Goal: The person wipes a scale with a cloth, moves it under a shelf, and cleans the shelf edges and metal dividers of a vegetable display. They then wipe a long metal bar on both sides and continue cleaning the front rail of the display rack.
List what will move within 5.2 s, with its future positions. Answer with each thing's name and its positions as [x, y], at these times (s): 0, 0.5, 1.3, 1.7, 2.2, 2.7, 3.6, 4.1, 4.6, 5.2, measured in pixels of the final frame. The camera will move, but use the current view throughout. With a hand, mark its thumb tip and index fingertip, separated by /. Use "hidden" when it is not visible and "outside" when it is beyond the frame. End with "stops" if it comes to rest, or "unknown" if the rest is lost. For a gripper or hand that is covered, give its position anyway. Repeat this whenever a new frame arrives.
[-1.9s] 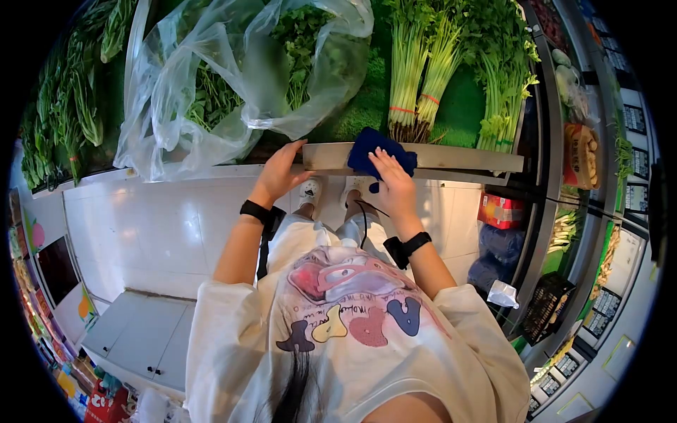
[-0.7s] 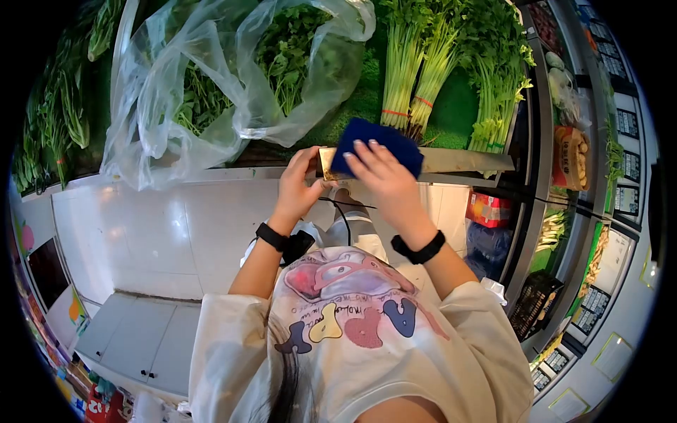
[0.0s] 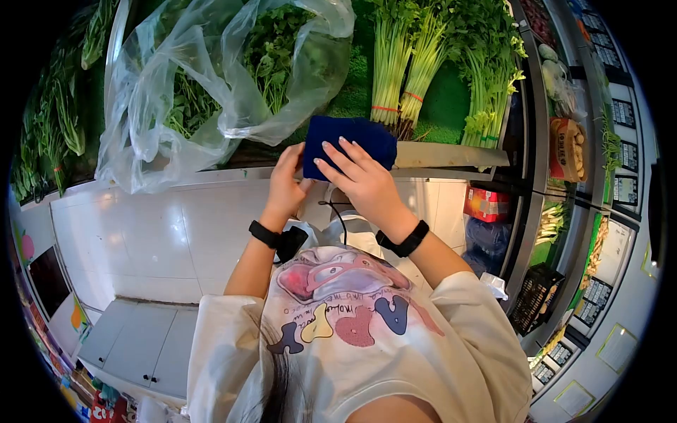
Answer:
dark blue cloth: [349, 145] [368, 149] [365, 156] [399, 164] [483, 247] [487, 297] [501, 282] [509, 266] [488, 216] [448, 186]
long metal bar: [407, 155] [417, 168] [359, 182] [380, 184] [417, 181] [386, 157] [526, 193] [548, 317] [445, 298] [358, 271]
left hand: [321, 177]/[308, 144] [330, 182]/[317, 151] [356, 172]/[344, 147] [361, 171]/[351, 161] [373, 153]/[360, 139] [273, 93]/[277, 74] outside outside [414, 371]/[435, 320] [290, 242]/[348, 243]
right hand: [348, 179]/[327, 159] [365, 180]/[346, 162] [369, 171]/[357, 152] [417, 178]/[406, 158] [487, 263]/[499, 246] [491, 308]/[499, 305] [504, 295]/[511, 291] [513, 278]/[523, 273] [483, 230]/[505, 219] [452, 192]/[466, 182]

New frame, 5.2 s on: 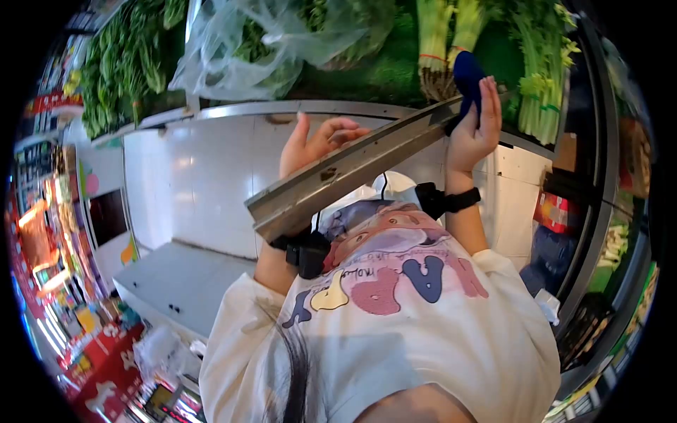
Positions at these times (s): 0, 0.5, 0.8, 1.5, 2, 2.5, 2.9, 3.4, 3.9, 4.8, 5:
dark blue cloth: [467, 87] [452, 78] [457, 76] [482, 74] [527, 125] [454, 87] [455, 71] [453, 61] [463, 64] [505, 72] [517, 76]
long metal bar: [365, 159] [357, 150] [359, 135] [348, 123] [393, 100] [411, 83] [397, 74] [388, 64] [401, 61] [445, 55] [450, 58]
left hand: [298, 112]/[353, 122] [287, 114]/[331, 136] [247, 134]/[293, 134] [230, 226]/[229, 131] [229, 203]/[227, 122] [223, 183]/[224, 121] [219, 138]/[220, 112] [209, 125]/[216, 101] [202, 105]/[213, 87] [186, 68]/[192, 60] [184, 74]/[189, 69]
right hand: [476, 99]/[482, 79] [465, 91]/[467, 69] [467, 90]/[470, 68] [492, 84]/[504, 67] [533, 129]/[547, 119] [434, 131]/[428, 95] [448, 102]/[440, 74] [435, 97]/[430, 64] [454, 89]/[449, 60] [496, 89]/[501, 66] [512, 86]/[517, 67]

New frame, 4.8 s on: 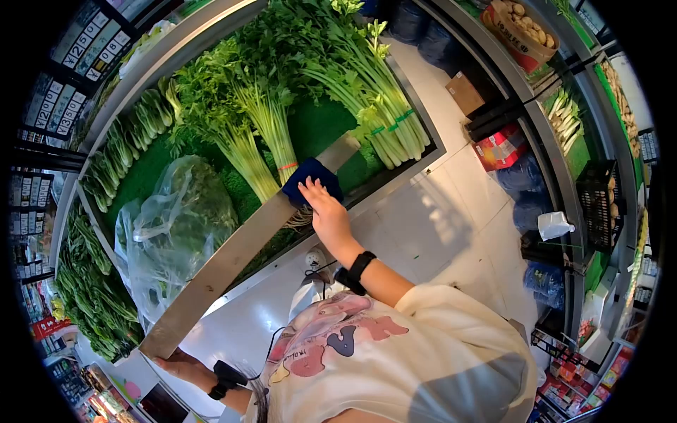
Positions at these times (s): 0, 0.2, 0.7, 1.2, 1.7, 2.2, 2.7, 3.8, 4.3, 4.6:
dark blue cloth: [312, 181] [334, 152] [343, 138] [344, 131] [333, 182] [349, 173] [343, 158] [351, 152] [322, 162] [349, 134]
long metal bar: [256, 233] [263, 225] [255, 225] [253, 225] [253, 237] [253, 245] [254, 247] [259, 248] [266, 234] [267, 235]
right hand: [317, 203]/[303, 183] [337, 166]/[327, 146] [347, 156]/[339, 138] [353, 144]/[345, 131] [341, 171]/[331, 160] [361, 164]/[356, 153] [345, 166]/[355, 150] [348, 156]/[360, 143] [329, 170]/[335, 151] [349, 135]/[358, 121]

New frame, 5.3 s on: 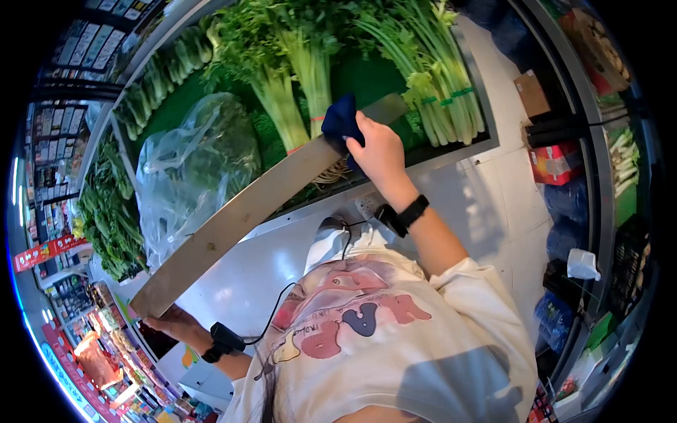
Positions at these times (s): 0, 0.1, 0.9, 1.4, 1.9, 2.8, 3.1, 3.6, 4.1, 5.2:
dark blue cloth: [341, 124] [315, 138] [205, 257] [154, 308] [141, 296] [137, 291] [134, 294] [136, 292] [132, 293] [124, 306]
long metal bar: [259, 199] [247, 209] [189, 276] [167, 299] [162, 301] [167, 300] [166, 302] [165, 300] [160, 305] [153, 302]
left hand: [144, 324]/[142, 297] [147, 322]/[144, 297] [171, 315]/[161, 285] [171, 303]/[152, 287] [160, 307]/[149, 288] [167, 302]/[152, 286] [166, 305]/[151, 287] [168, 301]/[152, 285] [159, 304]/[146, 288] [160, 299]/[144, 281]
right hand: [350, 139]/[359, 114] [328, 156]/[334, 126] [215, 270]/[208, 247] [176, 317]/[150, 311] [164, 303]/[135, 297] [160, 297]/[128, 292] [157, 299]/[126, 295] [157, 300]/[130, 292] [152, 298]/[124, 294] [142, 310]/[117, 306]

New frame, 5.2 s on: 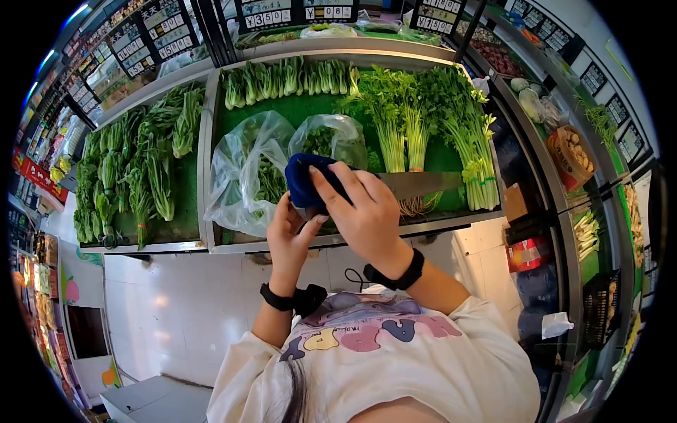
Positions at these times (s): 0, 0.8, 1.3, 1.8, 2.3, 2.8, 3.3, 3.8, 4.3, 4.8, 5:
dark blue cloth: [310, 180] [313, 179] [432, 203] [446, 198] [470, 229] [457, 252] [450, 260] [452, 182] [435, 180] [419, 180] [403, 186]
long metal bar: [391, 185] [385, 184] [365, 214] [381, 223] [377, 183] [376, 180] [379, 182] [394, 189] [398, 184] stops
left hand: [322, 215]/[300, 192] [320, 219]/[297, 193] [337, 265]/[313, 218] [346, 288]/[326, 236] [294, 209]/[282, 200] [280, 199]/[271, 195] [277, 209]/[272, 206] [284, 221]/[265, 207] [289, 216]/[264, 202] [285, 214]/[256, 201] [289, 215]/[257, 201]
right hand: [341, 197]/[323, 167] [344, 200]/[330, 167] [430, 213]/[441, 192] [449, 208]/[457, 186] [470, 236]/[483, 219] [457, 260]/[470, 247] [449, 269]/[461, 258] [452, 196]/[461, 183] [440, 194]/[444, 176] [426, 195]/[426, 176] [412, 203]/[410, 181]

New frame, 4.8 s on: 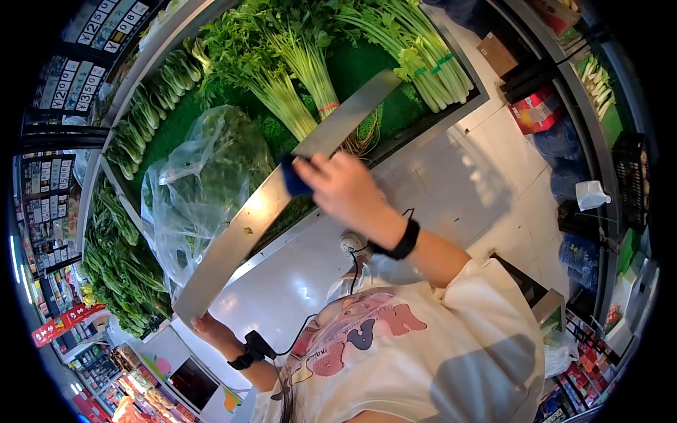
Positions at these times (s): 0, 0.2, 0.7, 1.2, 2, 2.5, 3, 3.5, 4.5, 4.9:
dark blue cloth: [295, 176] [265, 219] [388, 107] [372, 123] [253, 247] [381, 149] [394, 168] [369, 190] [292, 175] [240, 142]
long metal bar: [273, 194] [278, 185] [283, 172] [288, 181] [280, 202] [275, 205] [281, 203] [259, 213] [256, 188] [237, 174]
left hand: [189, 319]/[176, 301] [191, 322]/[176, 302] [190, 315]/[178, 297] [199, 325]/[186, 309] [206, 325]/[195, 310] [197, 316]/[193, 303] [188, 310]/[202, 306] [173, 320]/[180, 310] [254, 348]/[245, 336] [292, 314]/[283, 306]
right hand: [320, 186]/[302, 163] [295, 225]/[272, 205] [384, 91]/[379, 87] [364, 108]/[363, 105] [267, 255]/[257, 231] [379, 137]/[375, 124] [394, 155]/[390, 141] [375, 172]/[364, 163] [294, 154]/[271, 162] [231, 126]/[229, 137]

